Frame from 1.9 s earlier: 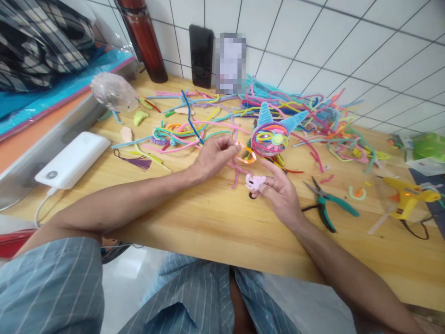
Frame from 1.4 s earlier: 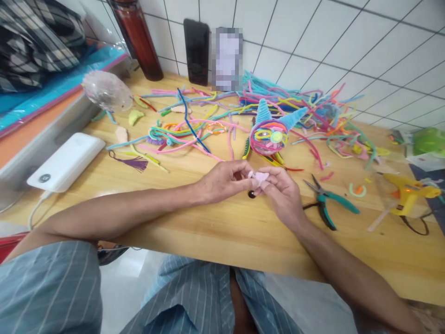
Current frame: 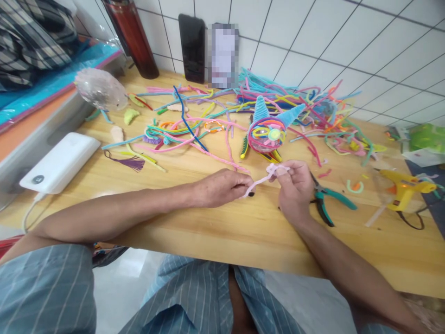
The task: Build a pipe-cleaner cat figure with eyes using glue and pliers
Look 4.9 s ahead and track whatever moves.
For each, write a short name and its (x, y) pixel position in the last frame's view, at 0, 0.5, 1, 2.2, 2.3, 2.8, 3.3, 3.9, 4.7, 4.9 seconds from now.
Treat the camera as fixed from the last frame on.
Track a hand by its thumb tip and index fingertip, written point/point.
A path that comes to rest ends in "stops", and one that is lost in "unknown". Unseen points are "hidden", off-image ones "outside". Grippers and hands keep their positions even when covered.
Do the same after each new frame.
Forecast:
pale pink pipe cleaner: (270, 174) (257, 181) (280, 176) (284, 165) (289, 174) (267, 194) (269, 195) (273, 191) (280, 213) (280, 216)
left hand: (249, 190)/(249, 200) (262, 193)/(254, 196) (254, 206)/(247, 208) (254, 163)/(244, 166) (256, 170)/(246, 175) (271, 205)/(248, 204) (267, 191)/(251, 204) (262, 188)/(259, 173) (263, 191)/(255, 184) (263, 188)/(254, 189)
right hand: (277, 166)/(282, 167) (260, 176)/(257, 176) (292, 160)/(294, 161) (308, 169)/(311, 180) (313, 177)/(312, 181) (270, 189)/(267, 196) (265, 192)/(260, 198) (267, 182)/(263, 191) (260, 184)/(254, 195) (256, 185)/(251, 194)

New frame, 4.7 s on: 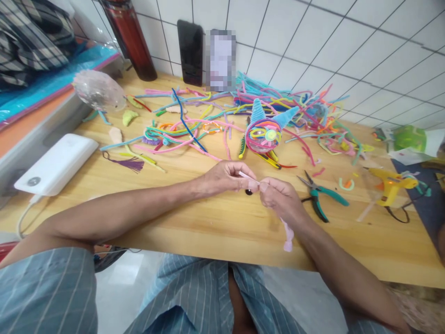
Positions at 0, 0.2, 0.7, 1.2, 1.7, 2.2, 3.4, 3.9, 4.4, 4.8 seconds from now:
pale pink pipe cleaner: (278, 210) (278, 213) (265, 194) (260, 180) (255, 182) (256, 182) (220, 178) (220, 175) (217, 171) (218, 168)
yellow hot glue gun: (392, 184) (392, 184) (392, 184) (392, 184) (392, 184) (392, 184) (400, 185) (435, 173) (381, 137) (321, 138)
left hand: (262, 188)/(254, 183) (261, 186)/(252, 188) (256, 167)/(243, 173) (248, 150)/(235, 161) (255, 165)/(246, 176) (253, 157)/(242, 168) (247, 158)/(247, 159) (250, 163)/(247, 164) (245, 144)/(243, 145) (253, 147)/(253, 124)
right hand: (258, 182)/(253, 193) (254, 183)/(249, 192) (255, 185)/(248, 192) (259, 184)/(248, 187) (255, 186)/(246, 192) (256, 188)/(247, 192) (385, 176)/(406, 192) (415, 167)/(414, 176) (336, 149)/(339, 146) (308, 149)/(308, 147)

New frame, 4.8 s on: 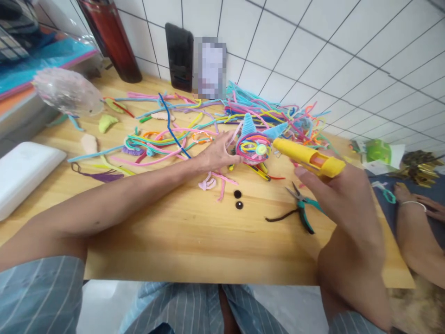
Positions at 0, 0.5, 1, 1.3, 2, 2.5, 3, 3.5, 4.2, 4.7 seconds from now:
yellow hot glue gun: (309, 159) (304, 170) (290, 175) (284, 177) (268, 179) (277, 178) (281, 177) stops
left hand: (244, 160)/(244, 135) (260, 165)/(255, 136) (260, 166)/(252, 142) stops
right hand: (297, 168)/(297, 165) (293, 180)/(294, 177) (284, 184)/(285, 175) (279, 186)/(283, 176) (269, 185)/(270, 179) (275, 185)/(277, 178) (276, 185)/(280, 178) stops

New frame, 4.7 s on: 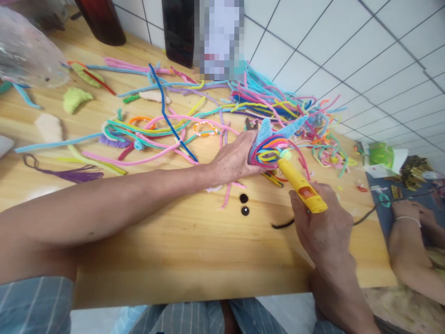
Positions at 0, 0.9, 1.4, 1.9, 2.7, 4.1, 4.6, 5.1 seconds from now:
pale pink pipe cleaner: (213, 189) (214, 189) (214, 189) (215, 189) (214, 189) hidden (246, 137) (326, 204)
yellow hot glue gun: (302, 186) (301, 186) (290, 188) (285, 187) (301, 187) (404, 212) (369, 199) (372, 202)
right hand: (291, 192)/(297, 185) (290, 193)/(295, 186) (285, 194)/(286, 185) (281, 193)/(284, 187) (290, 194)/(295, 186) (386, 194)/(385, 206) (359, 193)/(362, 194) unknown

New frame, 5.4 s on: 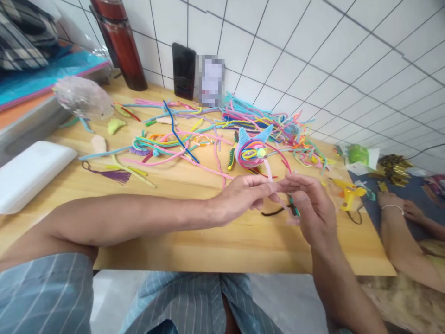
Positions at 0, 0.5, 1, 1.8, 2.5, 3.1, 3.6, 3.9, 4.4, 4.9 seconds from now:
pale pink pipe cleaner: (277, 193) (230, 178) (240, 200) (304, 141) (298, 142) (300, 142) (275, 179) (271, 182) (265, 183) (260, 184)
left hand: (281, 185)/(279, 196) (251, 169)/(250, 170) (253, 169)/(258, 165) (245, 161)/(236, 139) (253, 161)/(248, 141) (248, 157)/(247, 142) (247, 156)/(246, 144) (248, 156)/(247, 144) (251, 153)/(246, 146) (251, 154)/(244, 149)
right hand: (290, 192)/(284, 179) (270, 174)/(273, 165) (249, 188)/(246, 186) (271, 143)/(273, 143) (266, 142)/(268, 142) (266, 143)/(268, 143) (259, 158)/(258, 157) (255, 162)/(252, 160) (254, 164)/(251, 161) (253, 165)/(251, 163)

